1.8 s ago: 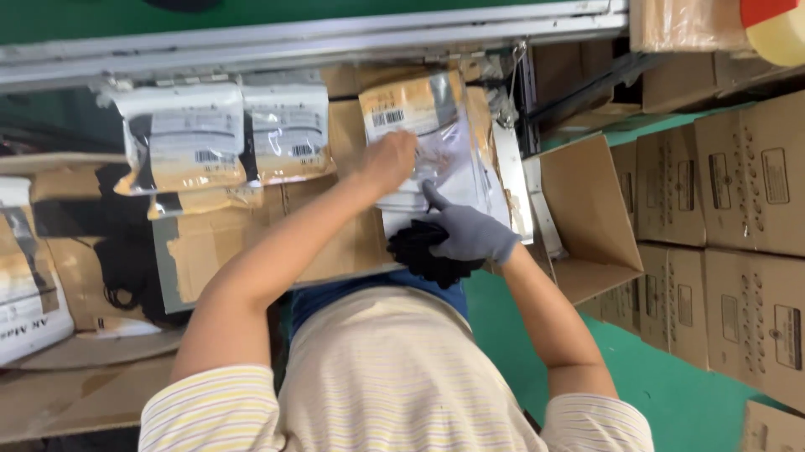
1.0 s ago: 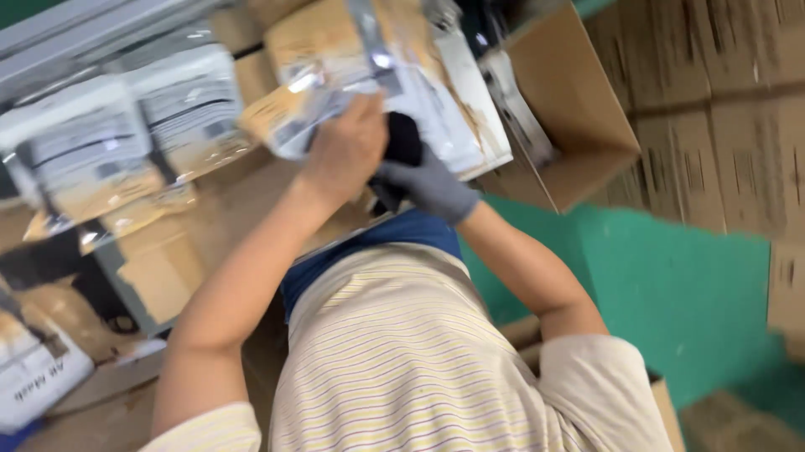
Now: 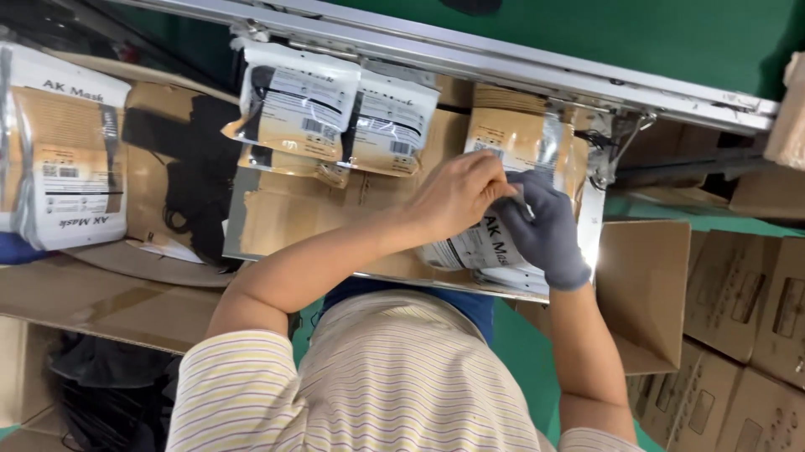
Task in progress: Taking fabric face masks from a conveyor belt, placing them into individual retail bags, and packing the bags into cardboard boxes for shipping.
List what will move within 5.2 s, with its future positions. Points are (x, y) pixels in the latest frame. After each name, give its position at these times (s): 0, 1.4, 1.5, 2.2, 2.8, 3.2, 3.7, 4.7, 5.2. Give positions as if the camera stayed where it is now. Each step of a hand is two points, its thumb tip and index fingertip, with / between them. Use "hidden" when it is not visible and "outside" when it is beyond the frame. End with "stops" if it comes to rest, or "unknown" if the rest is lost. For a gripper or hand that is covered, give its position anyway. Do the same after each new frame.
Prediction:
bunch of black fabric masks: hidden outside outside outside outside (543, 135) (518, 183) (539, 130) (521, 155)
AK Mask retail bag: (472, 239) (348, 101) stops
AK Mask retail bag: (513, 144) (513, 144) (513, 144) (513, 144) (513, 144) (513, 144) (513, 144) (513, 144) (495, 163)
left hand: (502, 194)/(498, 191) outside outside outside (482, 3)/outside (517, 182)/(513, 66) (490, 207)/(537, 123) (511, 149)/(513, 91) (488, 226)/(495, 208)
right hand: (496, 206)/(495, 195) (686, 41)/(707, 46) outside outside outside (533, 175)/(579, 142) (504, 199)/(558, 131) (520, 155)/(541, 112) (510, 185)/(518, 142)

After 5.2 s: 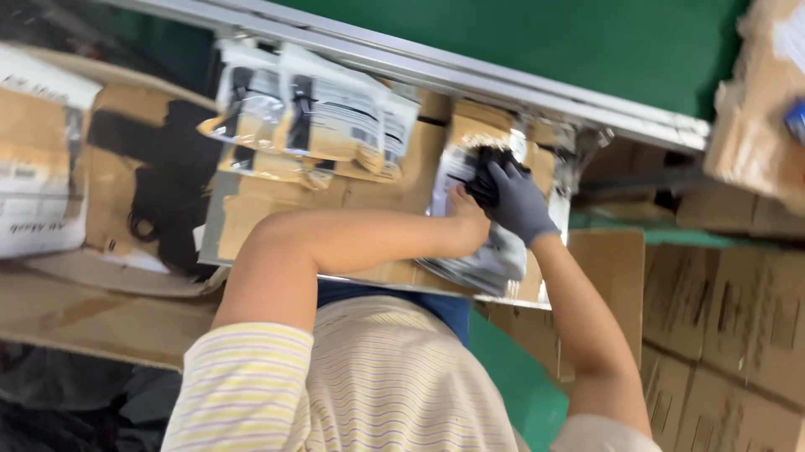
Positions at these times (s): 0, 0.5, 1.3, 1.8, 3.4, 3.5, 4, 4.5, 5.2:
bunch of black fabric masks: (492, 175) (534, 210) (493, 209) hidden hidden hidden hidden hidden hidden
AK Mask retail bag: (468, 182) (467, 170) (477, 189) (428, 241) (401, 120) stops
small blue stamp: (796, 119) hidden hidden hidden hidden hidden (609, 315) (701, 377) outside
open cardboard box of bagged masks: (606, 289) (606, 289) (606, 289) (606, 289) (606, 289) (606, 289) (603, 250) (632, 274) (606, 290)
left hand: (461, 243)/(468, 226) (487, 213)/(489, 206) (510, 249)/(531, 214) (469, 226)/(472, 224) (617, 233)/(657, 177) (641, 250)/(667, 213) (579, 307)/(571, 305) (582, 318)/(577, 310) (581, 349)/(598, 334)
right hand: (483, 203)/(490, 163) (541, 237)/(545, 196) (483, 239)/(474, 217) (462, 254)/(469, 239) unknown

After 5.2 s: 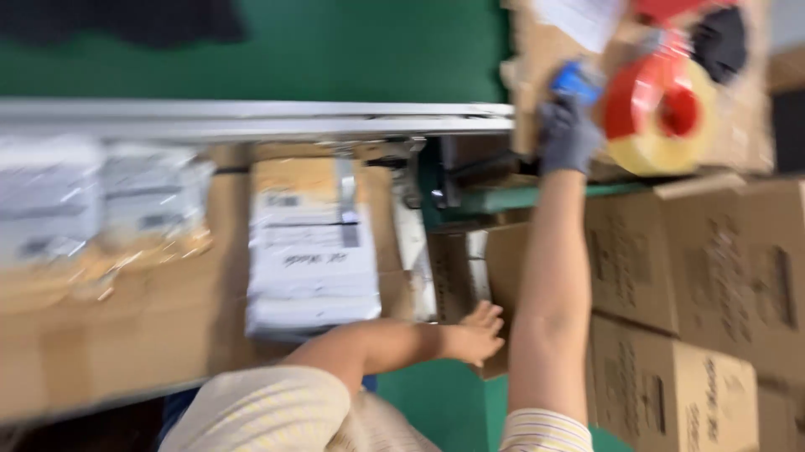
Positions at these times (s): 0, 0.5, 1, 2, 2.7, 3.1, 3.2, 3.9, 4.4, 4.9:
bunch of black fabric masks: hidden outside outside outside outside (135, 244) (224, 224) (291, 185) (255, 247) (294, 270)
AK Mask retail bag: (312, 226) (312, 226) (312, 226) (312, 226) (312, 226) (312, 226) (312, 226) (312, 226) (336, 189) (345, 172)
small blue stamp: (576, 84) (612, 69) stops
open cardboard box of bagged masks: (491, 295) (514, 293) stops
left hand: (479, 366)/(494, 343) (309, 227)/(315, 200) (25, 79)/outside (219, 52)/(211, 28) (305, 105)/(285, 52) (359, 214)/(331, 102) (364, 228)/(355, 122) (361, 221)/(364, 184) (387, 228)/(389, 227) (389, 205)/(387, 203)
right hand: (579, 93)/(569, 99) (449, 159)/(451, 156) (490, 106)/(503, 109) outside (300, 99)/(297, 53) (387, 195)/(414, 130) (370, 212)/(405, 131) (400, 191)/(393, 150) (382, 203)/(363, 172) unknown

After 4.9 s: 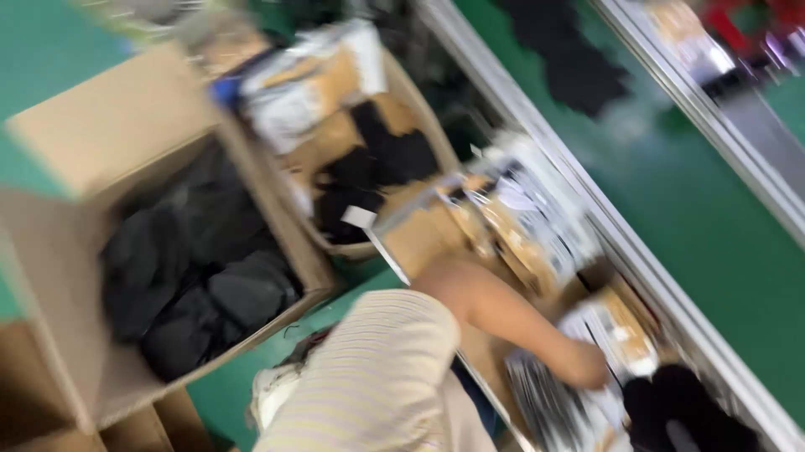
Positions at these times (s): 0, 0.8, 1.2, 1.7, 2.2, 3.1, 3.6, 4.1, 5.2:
bunch of black fabric masks: (609, 400) outside (541, 442) hidden hidden hidden hidden hidden hidden
AK Mask retail bag: (610, 339) (632, 376) (552, 391) (544, 386) (585, 292) stops
left hand: (582, 384)/(581, 381) (608, 421)/(619, 420) outside/(624, 449) (608, 415)/(601, 397) (616, 243)/(624, 206) (424, 185)/(417, 145) (418, 173)/(399, 151) (415, 168)/(397, 147) (392, 166)/(383, 147)

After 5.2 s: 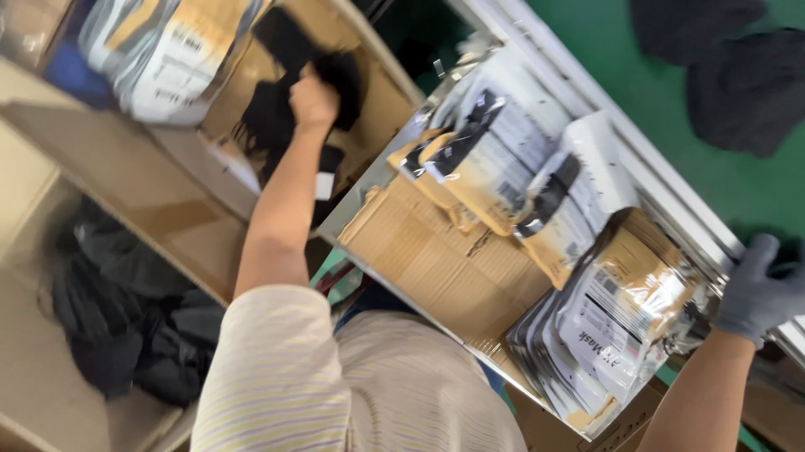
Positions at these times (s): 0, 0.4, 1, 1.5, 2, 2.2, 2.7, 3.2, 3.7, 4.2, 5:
AK Mask retail bag: (616, 308) (616, 308) (616, 308) (616, 308) (616, 308) (616, 308) (616, 308) (605, 307) (596, 316) (656, 309) (501, 374)
small stack of black masks with ear loops: (330, 82) outside outside outside outside hidden hidden hidden hidden hidden hidden
bunch of black fabric masks: (748, 90) (748, 90) (757, 153) (747, 95) outside (802, 344) (656, 338) (723, 382) (733, 422) (675, 402) (551, 406)
left hand: (322, 87)/(302, 64) outside (637, 96)/(697, 22) (650, 69)/(688, 38) (731, 230)/outside (718, 364)/(769, 287) (595, 326)/(700, 291) (585, 334)/(587, 327) (581, 351)/(586, 344) (653, 371)/(653, 354) (589, 399)/(598, 384)
right hand: (772, 253)/(781, 250) outside (759, 168)/outside (739, 104)/outside (758, 224)/outside (687, 332)/outside (624, 346)/(691, 307) (684, 355)/(745, 362) (683, 411)/(719, 388) (598, 379)/(614, 365) (505, 398)/(514, 375)

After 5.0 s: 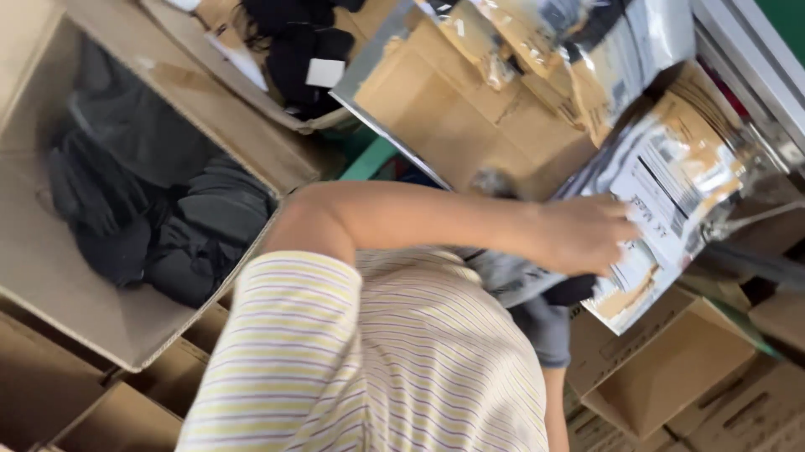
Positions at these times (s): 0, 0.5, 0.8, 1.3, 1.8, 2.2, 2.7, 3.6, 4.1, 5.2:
AK Mask retail bag: (516, 257) (581, 247) (587, 162) (561, 41) (558, 64) stops
left hand: (613, 278)/(626, 262) (664, 272)/(653, 249) (664, 116)/(677, 114) outside outside outside outside outside outside outside
right hand: (516, 290)/(528, 269) (639, 255)/(662, 244) (611, 204)/(614, 199) (625, 165)/(685, 102) outside outside outside outside outside outside

